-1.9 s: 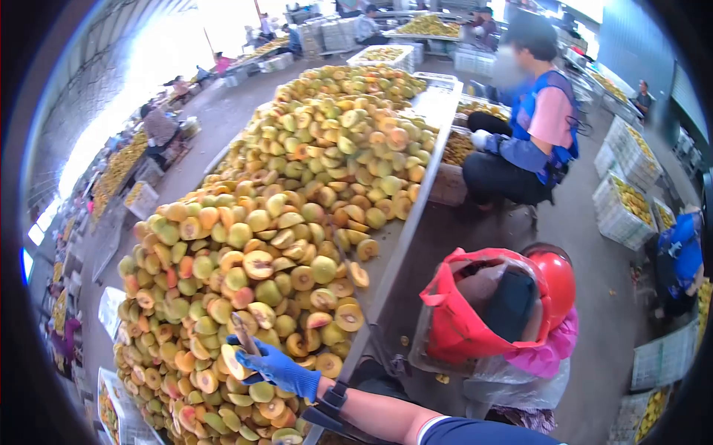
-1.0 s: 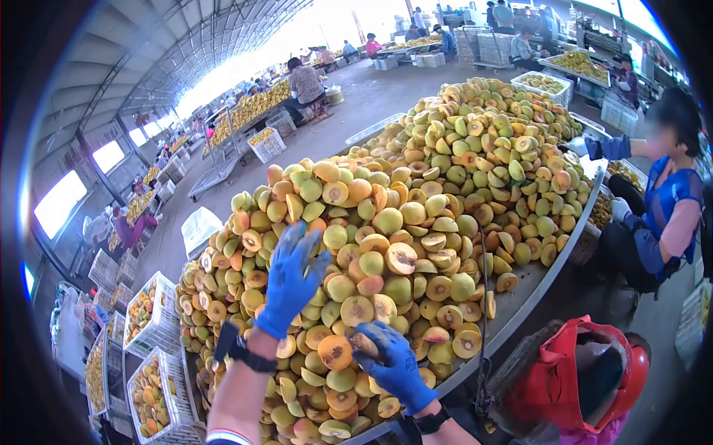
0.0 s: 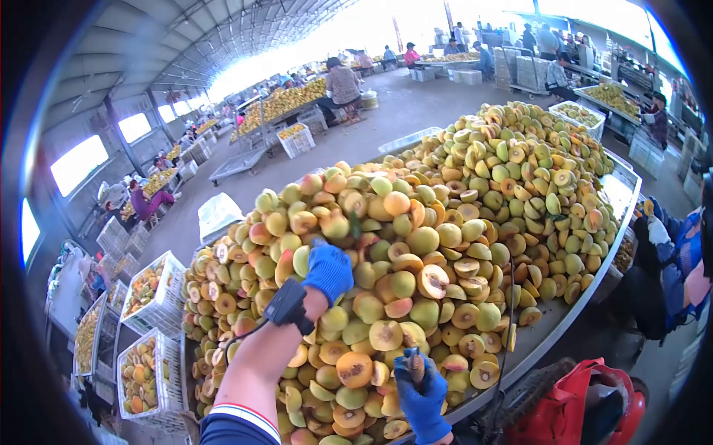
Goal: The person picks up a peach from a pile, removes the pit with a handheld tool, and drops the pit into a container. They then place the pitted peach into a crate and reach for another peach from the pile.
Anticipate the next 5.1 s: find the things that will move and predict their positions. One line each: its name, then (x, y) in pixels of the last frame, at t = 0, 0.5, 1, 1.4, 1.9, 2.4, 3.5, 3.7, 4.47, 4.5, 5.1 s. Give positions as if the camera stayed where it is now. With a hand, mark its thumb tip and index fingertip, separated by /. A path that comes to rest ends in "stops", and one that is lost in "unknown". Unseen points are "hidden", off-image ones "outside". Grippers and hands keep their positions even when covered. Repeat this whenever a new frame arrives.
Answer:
wooden-handled pitting tool: (416, 365) (412, 361) (401, 364) (400, 363) (396, 363) (439, 349) (447, 350) (457, 356) (332, 378) (324, 381) (385, 392)
left hand: (343, 273)/(337, 268) (239, 358)/(227, 338) (327, 240)/(317, 213) (332, 267)/(317, 248) (235, 355)/(226, 342) (357, 285)/(351, 258) (323, 385)/(328, 360) (286, 381)/(292, 358) (217, 382)/(192, 361) (236, 396)/(210, 373) (383, 431)/(383, 416)
right hand: (398, 370)/(407, 356) (395, 368)/(403, 355) (384, 366)/(392, 356) (382, 367)/(388, 357) (379, 365)/(386, 358) (414, 351)/(425, 339) (428, 349)/(432, 342) (435, 355)/(437, 347) (325, 385)/(334, 367) (321, 390)/(327, 371) (383, 410)/(389, 394)

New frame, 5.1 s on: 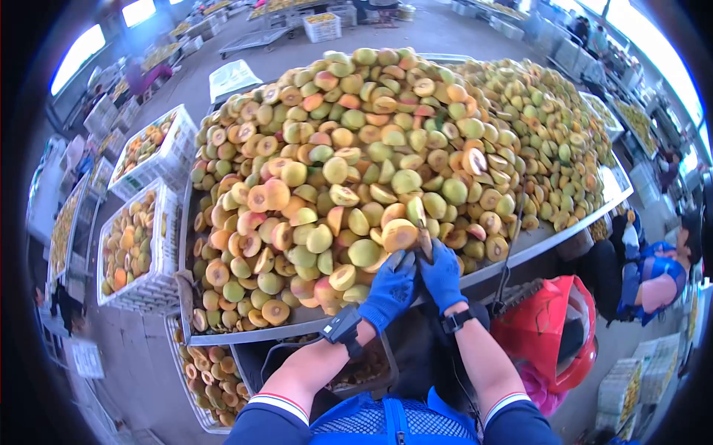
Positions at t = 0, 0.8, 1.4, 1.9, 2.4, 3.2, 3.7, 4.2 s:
wooden-handled pitting tool: (424, 240) (325, 258) (450, 241) (428, 247) (430, 245) (482, 219) (471, 220) (471, 221)
left hand: (415, 282)/(416, 266) (275, 266)/(261, 248) (445, 226)/(443, 205) (389, 234)/(382, 215) (264, 173)/(248, 166) (504, 155)/(503, 141) (443, 136)/(435, 135) (339, 164)/(335, 156)
right hand: (419, 258)/(427, 244) (323, 266)/(329, 247) (445, 247)/(452, 239) (414, 252)/(423, 241) (418, 252)/(432, 242) (470, 217)/(476, 213) (459, 218)/(466, 213) (457, 220)/(465, 215)

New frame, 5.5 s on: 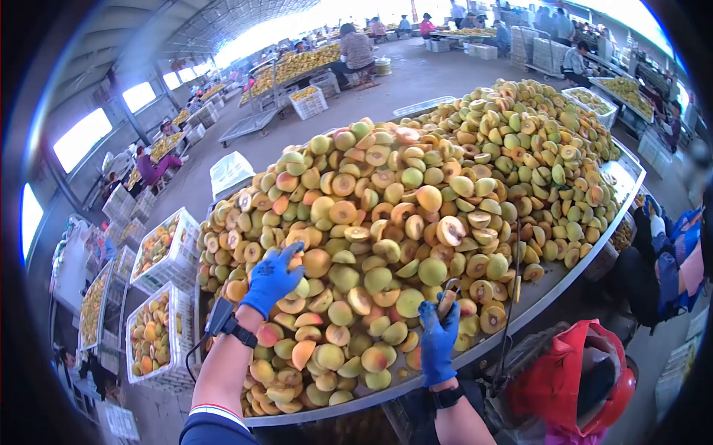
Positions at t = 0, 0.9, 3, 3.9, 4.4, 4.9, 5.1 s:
wooden-handled pitting tool: (447, 301) (410, 303) hidden hidden hidden (353, 411) (396, 432)
left hand: (301, 270)/(300, 245) (322, 286)/(326, 251) unknown
right hand: (427, 307)/(438, 297) (395, 309)/(404, 299) unknown

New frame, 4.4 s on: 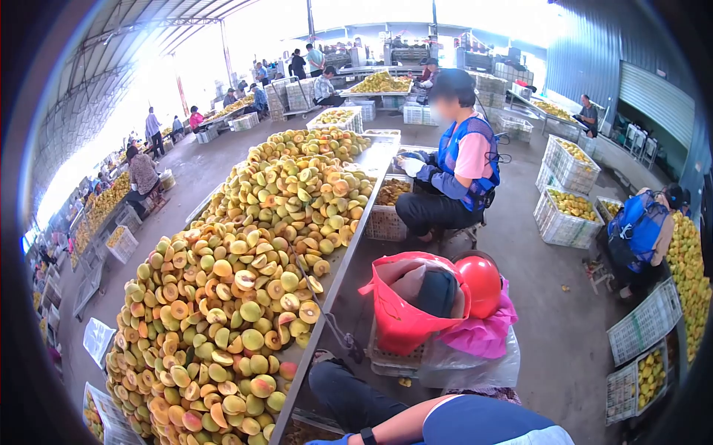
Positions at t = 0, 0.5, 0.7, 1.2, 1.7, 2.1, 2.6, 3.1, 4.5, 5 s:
wooden-handled pitting tool: hidden (196, 353) (165, 292) (147, 291) (263, 442) (277, 425) outside outside outside outside
left hand: (269, 444)/(273, 435) (270, 441)/(273, 433) (271, 440)/(274, 432) (268, 440)/(273, 431) (259, 442)/(267, 431) outside outside outside outside outside
right hand: outside (210, 365)/(215, 358) (179, 310)/(183, 298) (164, 306)/(158, 291) outside/(267, 443) (279, 439)/(276, 433) outside outside outside outside

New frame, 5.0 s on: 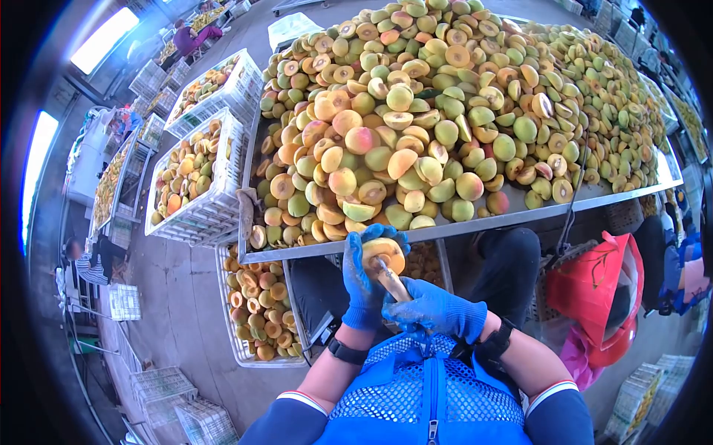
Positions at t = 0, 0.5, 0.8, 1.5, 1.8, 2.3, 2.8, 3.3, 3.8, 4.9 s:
wooden-handled pitting tool: (391, 283) (400, 285) (394, 297) (400, 289) (418, 296) (423, 240) (423, 253) (401, 260) (403, 267) (388, 286)
yellow peach half: hidden hidden hidden hidden hidden (378, 247) (398, 250) (381, 254) (380, 263) (371, 263)
left hand: (350, 239)/(380, 231) (359, 231)/(389, 231) (346, 231)/(362, 228) (315, 203)/(297, 191) (359, 180)/(327, 159) (348, 214)/(391, 227) (393, 231)/(396, 215) (348, 222)/(386, 224) (345, 222)/(391, 238) (364, 266)/(368, 239)
right hand: (387, 313)/(388, 308) (396, 306)/(396, 310) (395, 325)/(394, 326) (400, 314)/(402, 316) (414, 322)/(414, 317) (403, 263)/(413, 240) (408, 265)/(406, 266) (405, 280)/(415, 267) (415, 286)/(425, 274) (391, 312)/(399, 289)

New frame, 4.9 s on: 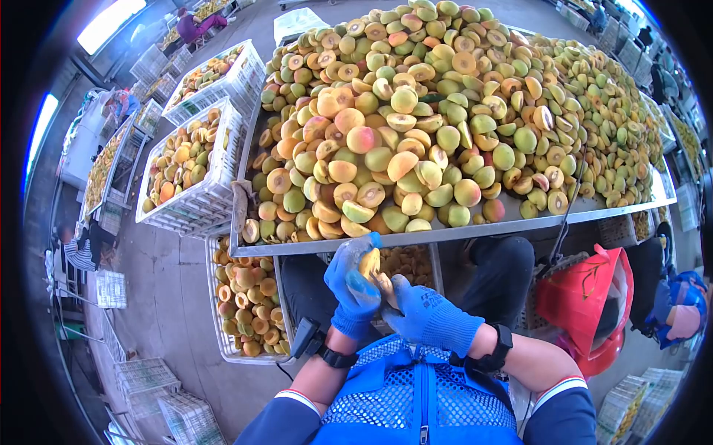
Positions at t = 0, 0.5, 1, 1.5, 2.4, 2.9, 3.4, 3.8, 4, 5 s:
wooden-handled pitting tool: (384, 287) (394, 275) (392, 288) (387, 285) (389, 286) (390, 285) (391, 289) (393, 289) (393, 290) (387, 299)
yellow peach half: (370, 264) (382, 252) (385, 264) (376, 260) (382, 261) (383, 262) (385, 264) (386, 262) (386, 261) (385, 271)
left hand: (364, 266)/(367, 239) (358, 228)/(387, 228) (360, 225)/(393, 244) (337, 237)/(387, 245) (344, 237)/(387, 243) (349, 232)/(394, 245) (357, 227)/(395, 245) (354, 225)/(394, 242) (352, 225)/(396, 239) (360, 244)/(396, 251)
right hand: (386, 314)/(395, 291) (395, 301)/(404, 278) (391, 312)/(399, 288) (383, 310)/(386, 300) (387, 307)/(394, 291) (383, 312)/(387, 302) (388, 313)/(395, 294) (393, 309)/(399, 287) (395, 309)/(400, 286) (378, 324)/(376, 315)

